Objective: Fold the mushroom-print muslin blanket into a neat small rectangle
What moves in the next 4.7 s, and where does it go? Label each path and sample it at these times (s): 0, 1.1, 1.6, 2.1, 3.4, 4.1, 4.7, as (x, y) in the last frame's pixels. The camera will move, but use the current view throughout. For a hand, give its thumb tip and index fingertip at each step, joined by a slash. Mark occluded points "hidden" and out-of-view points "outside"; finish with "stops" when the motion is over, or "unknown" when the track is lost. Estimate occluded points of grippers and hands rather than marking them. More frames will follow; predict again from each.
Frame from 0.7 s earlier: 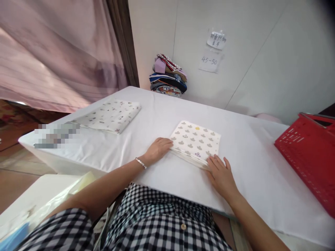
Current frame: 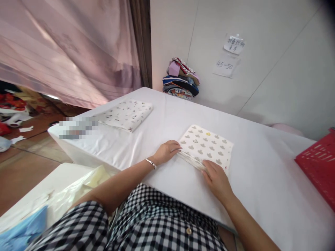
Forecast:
folded white mushroom-print muslin blanket: (206, 149) (206, 149) (205, 147) (206, 147) (204, 152) (198, 148) (199, 148)
left hand: (180, 150)/(182, 149) (181, 152)/(182, 154) (187, 155)/(186, 157) (192, 151)/(193, 142) (186, 145)/(183, 137) (187, 149)/(189, 143) (183, 133)/(178, 135)
right hand: (203, 171)/(201, 161) (195, 161)/(194, 163) (195, 163)/(194, 165) (201, 162)/(197, 163) (216, 138)/(218, 139) (218, 156)/(221, 150) (218, 156)/(221, 149)

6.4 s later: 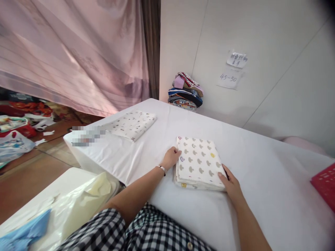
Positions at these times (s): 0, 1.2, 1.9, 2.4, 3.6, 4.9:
left hand: (180, 152)/(177, 154) (182, 154)/(178, 156) (182, 144)/(179, 147) (181, 147)/(178, 152) (177, 168)/(177, 172) (180, 146)/(179, 149)
right hand: (220, 173)/(222, 165) (220, 177)/(224, 169) (220, 177)/(224, 170) (221, 178)/(224, 171) (181, 175)/(179, 178) (176, 183)/(173, 179)

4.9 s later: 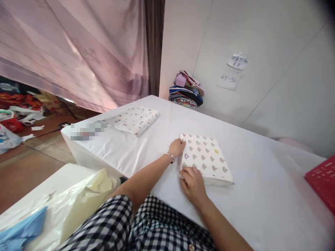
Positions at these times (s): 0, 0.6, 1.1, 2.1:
left hand: (184, 142)/(183, 146) (195, 154)/(196, 148) (199, 167)/(201, 160) (194, 177)/(195, 164)
right hand: (183, 178)/(179, 174) (182, 181)/(179, 177) (233, 189)/(229, 182) (220, 181)/(225, 171)

